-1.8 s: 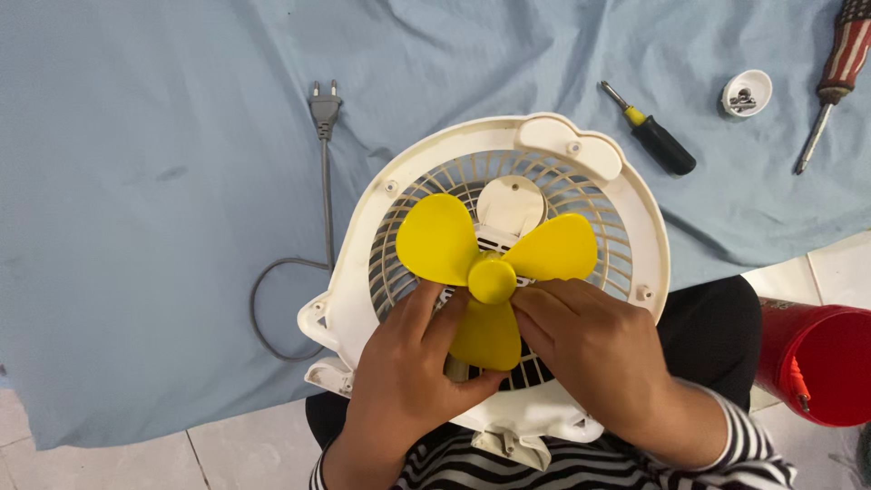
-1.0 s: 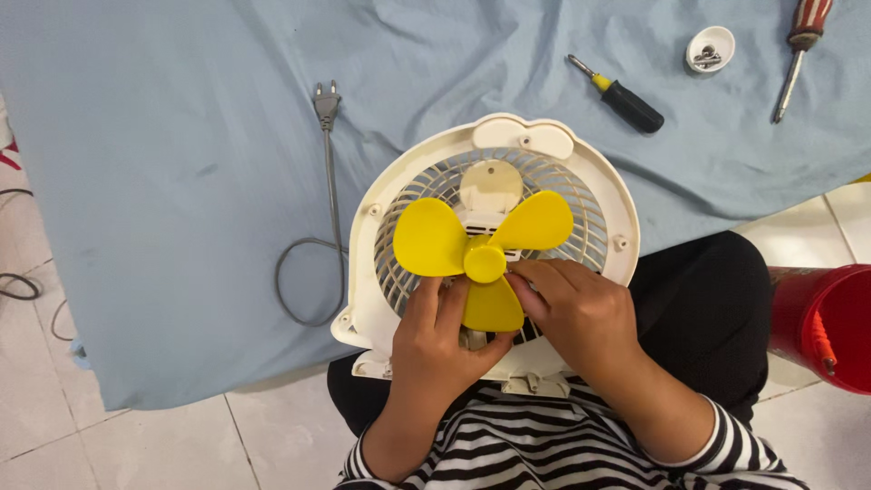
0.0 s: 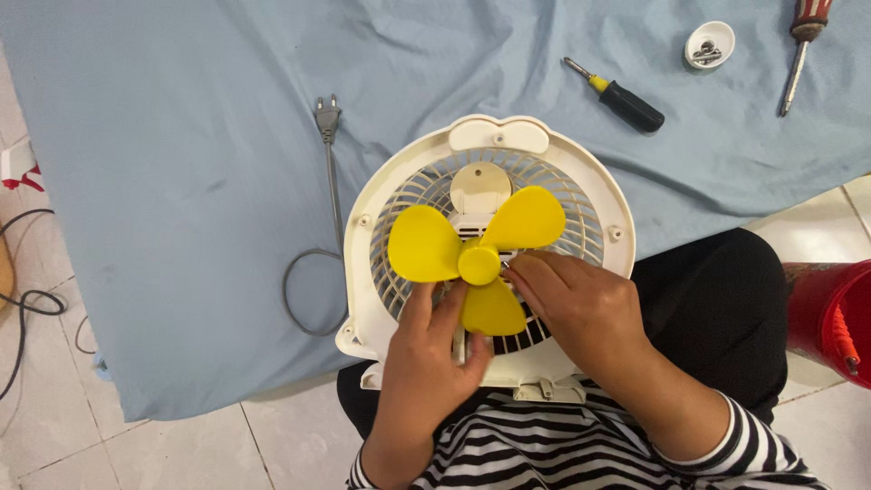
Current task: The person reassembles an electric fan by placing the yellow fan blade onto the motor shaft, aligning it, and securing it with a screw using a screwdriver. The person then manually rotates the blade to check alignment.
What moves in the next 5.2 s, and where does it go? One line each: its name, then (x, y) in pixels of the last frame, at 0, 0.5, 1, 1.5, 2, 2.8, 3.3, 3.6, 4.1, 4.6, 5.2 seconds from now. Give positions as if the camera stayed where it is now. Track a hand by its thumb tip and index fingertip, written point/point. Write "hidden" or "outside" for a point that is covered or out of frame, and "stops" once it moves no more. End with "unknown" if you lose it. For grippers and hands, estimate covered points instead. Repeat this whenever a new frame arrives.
yellow fan blade with white motor unit: (478, 264) (483, 265) (482, 269) (487, 269) (486, 268) (480, 264) (480, 262) (483, 262) (495, 267) stops
left hand: (480, 336)/(463, 282) (461, 320)/(463, 279) (454, 309)/(456, 278) (454, 313)/(452, 287) (452, 311)/(448, 287) (453, 303)/(448, 278) (456, 301)/(453, 279) (457, 304)/(459, 279) (465, 311)/(466, 290) (460, 313)/(459, 271) (458, 314)/(460, 271)
right hand: (510, 279)/(519, 259) (511, 279)/(516, 264) (504, 280)/(513, 263) (513, 285)/(516, 269) (513, 289)/(511, 272) (504, 289)/(506, 272) (507, 284)/(508, 263) (513, 282)/(510, 263) (516, 281)/(523, 273) stops

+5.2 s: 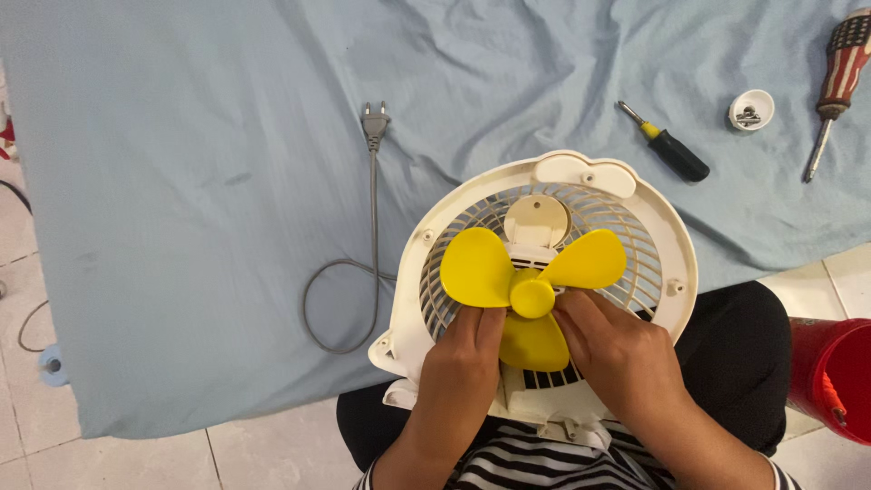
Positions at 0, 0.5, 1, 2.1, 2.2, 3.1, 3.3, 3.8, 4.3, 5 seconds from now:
yellow fan blade with white motor unit: (532, 297) (533, 293) (544, 274) (548, 304) (549, 306) (561, 329) (563, 330) (561, 329) (543, 312) (513, 302)
white fan housing with grille: (542, 291) (542, 291) (549, 273) (542, 282) stops
left hand: (488, 339)/(496, 296) (496, 345)/(506, 300) (530, 329)/(519, 294) (527, 319)/(518, 284) (533, 321)/(525, 286) (536, 333)/(502, 273) (534, 336)/(501, 279) (524, 334)/(508, 296) (523, 326)/(511, 298) (496, 302)/(509, 280)
right hand: (556, 315)/(566, 308) (556, 316)/(565, 308) (563, 295)/(575, 288) (591, 330)/(592, 309) (594, 328)/(598, 310) (605, 327)/(639, 318) (605, 328)/(640, 321) (604, 314)/(633, 301) (590, 304)/(594, 252) (581, 322)/(584, 289)

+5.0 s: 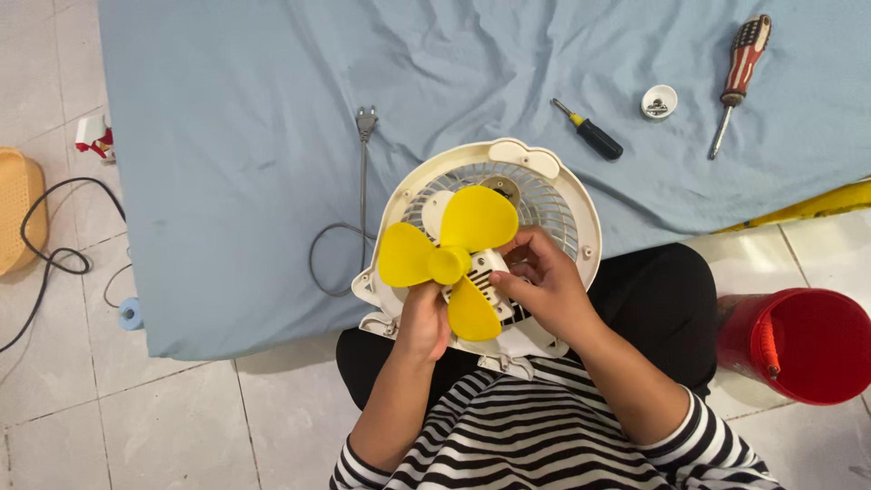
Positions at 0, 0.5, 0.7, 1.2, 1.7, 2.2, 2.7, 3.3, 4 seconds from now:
yellow fan blade with white motor unit: (449, 265) (465, 264) (467, 271) (465, 273) (473, 250) (433, 260) (431, 266) (454, 274) (456, 277)
white fan housing with grille: (486, 253) (486, 253) (486, 253) (486, 253) (486, 253) (486, 253) (489, 283) (487, 288) (484, 289)
left hand: (440, 270)/(454, 254) (454, 283)/(455, 260) (458, 288)/(454, 264) (458, 288)/(458, 265) (440, 294)/(444, 253) (422, 276)/(439, 254) (413, 270)/(438, 248) (456, 303)/(447, 253) (456, 297)/(452, 253)
right hand: (497, 278)/(499, 250) (504, 262)/(503, 230) (503, 262)/(502, 225) (506, 264)/(502, 226) (510, 262)/(505, 221) (511, 273)/(514, 249) (500, 293)/(501, 266) (511, 329)/(488, 291) (639, 173)/(646, 154)

